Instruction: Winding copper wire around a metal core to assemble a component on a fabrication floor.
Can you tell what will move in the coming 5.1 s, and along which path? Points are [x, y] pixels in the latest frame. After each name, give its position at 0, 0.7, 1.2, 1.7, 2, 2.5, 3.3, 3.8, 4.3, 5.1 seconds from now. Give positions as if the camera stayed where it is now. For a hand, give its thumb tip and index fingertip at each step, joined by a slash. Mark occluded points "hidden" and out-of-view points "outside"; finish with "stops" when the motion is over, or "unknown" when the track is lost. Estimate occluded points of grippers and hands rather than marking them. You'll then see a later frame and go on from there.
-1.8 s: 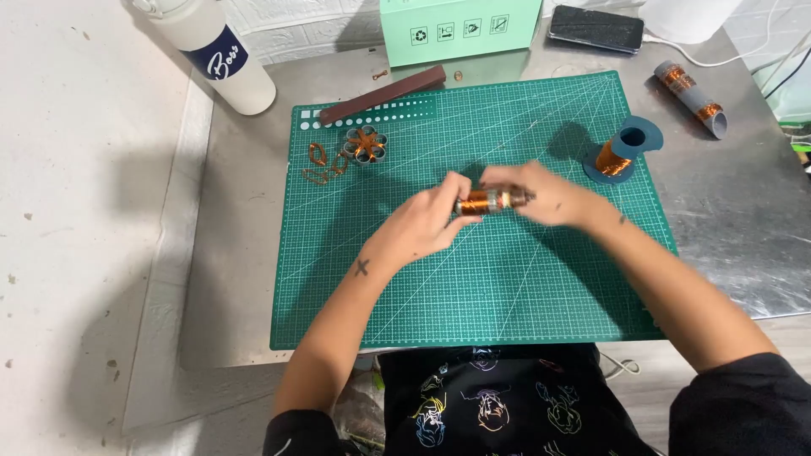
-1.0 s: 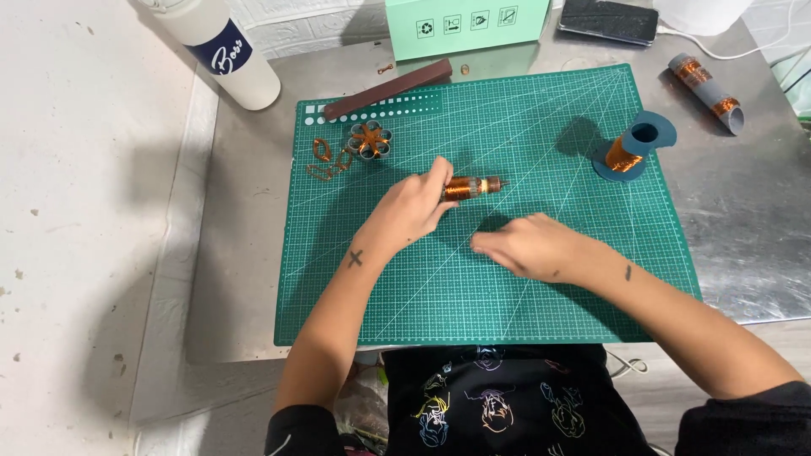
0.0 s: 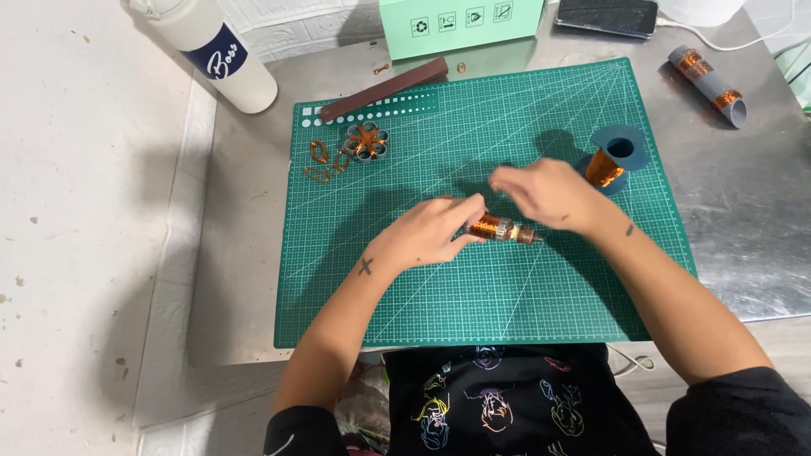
copper-wound metal armature core: [495, 228] [473, 228] [452, 200] [467, 209] [453, 181] [428, 156] [245, 125] [254, 123] [462, 178] [479, 204]
blue spool of copper wire: [611, 162] [559, 173] [542, 183] [535, 166] [533, 171] [523, 187] [563, 159] [588, 152] [617, 145] [617, 145]
left hand: [472, 242]/[476, 223] [460, 242]/[460, 213] [439, 216]/[446, 193] [465, 226]/[477, 186] [457, 200]/[459, 167] [440, 173]/[433, 147] [265, 127]/[244, 122] [276, 121]/[274, 119] [470, 198]/[472, 163] [466, 218]/[471, 195]
right hand: [507, 186]/[487, 181] [494, 217]/[478, 208] [475, 204]/[473, 207] [496, 206]/[477, 198] [476, 210]/[478, 186] [506, 183]/[504, 152] [549, 170]/[549, 106] [572, 138]/[605, 83] [466, 214]/[460, 177] [501, 190]/[489, 188]

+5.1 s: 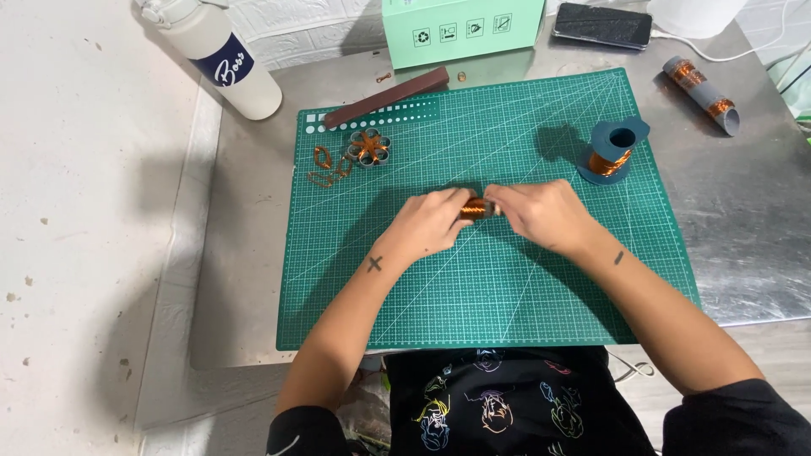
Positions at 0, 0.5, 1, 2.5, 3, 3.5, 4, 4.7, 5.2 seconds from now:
copper-wound metal armature core: [479, 208] [489, 211] [471, 203] [463, 183] [484, 229] [461, 182] [426, 155] [262, 123] [210, 141]
blue spool of copper wire: [612, 151] [612, 151] [612, 151] [592, 169] [574, 175] [564, 179] [549, 189] [554, 186] [597, 163]
left hand: [466, 221]/[471, 200] [482, 228]/[496, 196] [461, 222]/[469, 195] [456, 206]/[452, 178] [468, 246]/[481, 223] [462, 203]/[468, 172] [434, 168]/[433, 146] [277, 124]/[270, 121] [226, 144]/[229, 141]
right hand: [500, 194]/[489, 193] [504, 205]/[494, 208] [491, 208]/[486, 211] [486, 218]/[475, 220] [503, 190]/[500, 190] [498, 198]/[496, 200] [538, 176]/[544, 147] [522, 207]/[539, 136] [616, 169]/[598, 101]

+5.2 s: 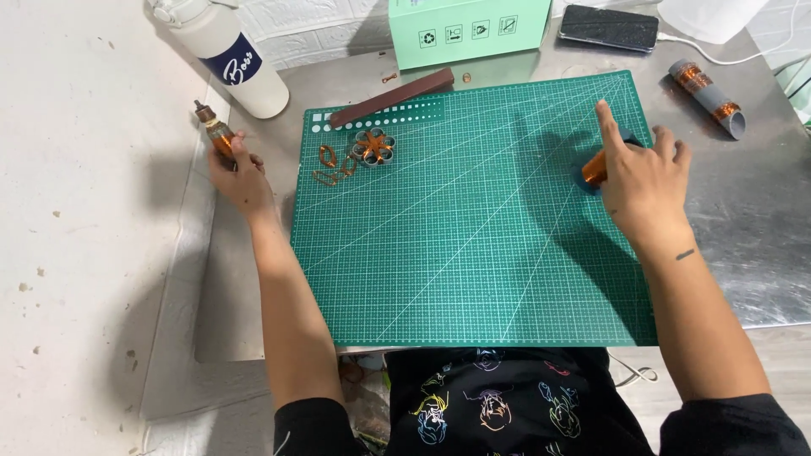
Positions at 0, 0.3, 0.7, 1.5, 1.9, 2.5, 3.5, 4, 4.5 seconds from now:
copper-wound metal armature core: [219, 137] [233, 125] [390, 139] [468, 176] [487, 211] [502, 204] [508, 228] [474, 192] [491, 202]
left hand: [235, 141]/[238, 137] [253, 131]/[257, 124] [404, 152]/[399, 129] [466, 195]/[466, 161] [480, 219]/[490, 198] [490, 211]/[504, 185] [488, 217]/[512, 212] [460, 196]/[470, 179] [484, 213]/[495, 183]
right hand: [621, 173]/[605, 105] [573, 181]/[594, 112] [520, 172]/[529, 121] [497, 212]/[487, 213] [510, 203]/[504, 207] [509, 208]/[501, 217] [517, 193]/[504, 203] [504, 214]/[493, 220] [504, 208]/[511, 219]

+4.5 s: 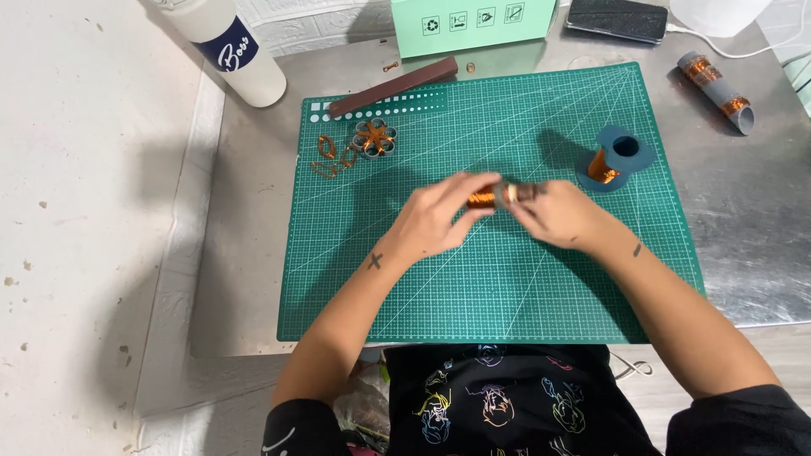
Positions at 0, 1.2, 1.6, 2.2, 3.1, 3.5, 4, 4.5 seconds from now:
copper-wound metal armature core: [494, 196] [477, 174] [483, 213] [488, 221] [477, 179] [410, 133] [245, 111] [207, 120]
blue spool of copper wire: [615, 160] [569, 176] [559, 178] [556, 173] [545, 195] [532, 199] [596, 170] [647, 138]
left hand: [487, 208]/[498, 177] [475, 191]/[476, 162] [476, 226]/[485, 202] [485, 241]/[503, 201] [483, 195]/[486, 166] [417, 148]/[416, 132] [266, 118]/[272, 124] [224, 122]/[234, 124]
right hand: [506, 203]/[514, 214] [509, 204]/[504, 208] [511, 199]/[505, 204] [515, 193]/[508, 196] [531, 184]/[543, 152] [509, 212]/[517, 149] [549, 174]/[598, 106] [608, 143]/[658, 88]

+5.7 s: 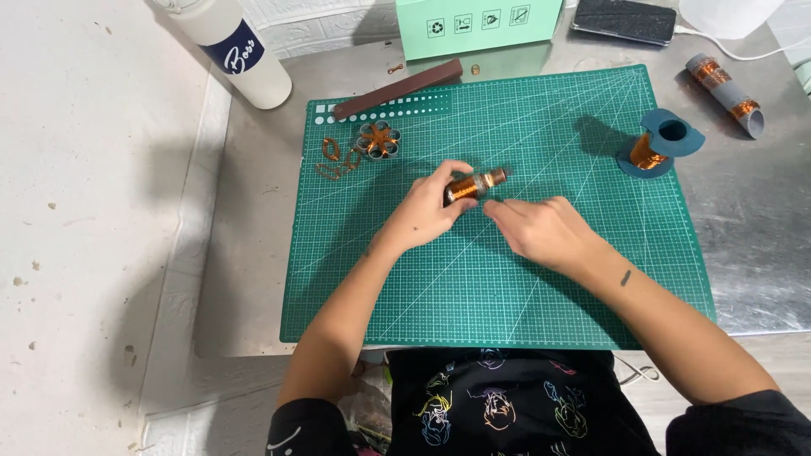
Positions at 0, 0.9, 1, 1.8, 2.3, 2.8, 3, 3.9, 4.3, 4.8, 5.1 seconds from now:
copper-wound metal armature core: [471, 186] [455, 195] [469, 206] [475, 208] [463, 187] [493, 239] [470, 194] [461, 197] [484, 245] [474, 207] [480, 237]
blue spool of copper wire: [659, 144] [659, 144] [659, 144] [659, 144] [659, 144] [659, 144] [639, 159] [589, 188] [582, 191] [561, 193] [552, 179]
left hand: [471, 205]/[472, 173] [449, 207]/[449, 186] [463, 222]/[463, 202] [472, 225]/[474, 206] [462, 203]/[458, 180] [490, 256]/[493, 229] [469, 213]/[469, 188] [458, 211]/[456, 190] [481, 262]/[483, 236] [469, 219]/[470, 201] [479, 251]/[482, 231]
right hand: [495, 211]/[488, 207] [501, 227]/[492, 230] [509, 208]/[497, 211] [506, 210]/[495, 214] [495, 233]/[483, 232] [514, 194]/[512, 205] [496, 224]/[490, 234] [491, 231]/[491, 237] [506, 214]/[503, 212] [496, 222]/[497, 221] [495, 216]/[509, 218]

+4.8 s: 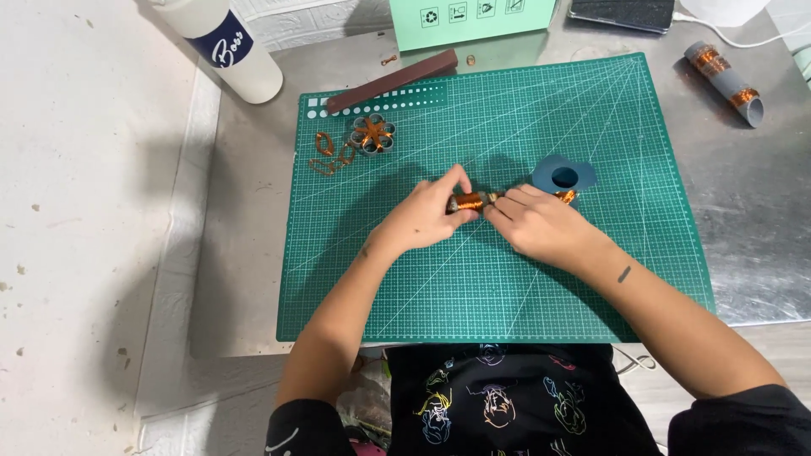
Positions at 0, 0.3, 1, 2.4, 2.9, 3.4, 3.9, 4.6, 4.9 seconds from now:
copper-wound metal armature core: [473, 201] [480, 232] [466, 181] [366, 125] [187, 125] [379, 126] [447, 165] [499, 219] [464, 186]
blue spool of copper wire: [561, 186] [552, 173] [532, 176] [514, 207] [633, 164] [642, 158] stops
left hand: [468, 214]/[469, 196] [479, 247]/[481, 226] [473, 201]/[479, 177] [381, 127]/[379, 117] [201, 124]/[211, 134] [392, 136]/[397, 128] [459, 182]/[457, 157] [494, 242]/[492, 209] [466, 206]/[456, 175]
right hand: [496, 216]/[496, 216] [495, 210]/[508, 213] [500, 203]/[504, 206] [498, 236]/[482, 170] [589, 195]/[600, 105] [531, 170]/[541, 108] [479, 198]/[467, 192] [515, 167]/[501, 163] [492, 210]/[478, 209]

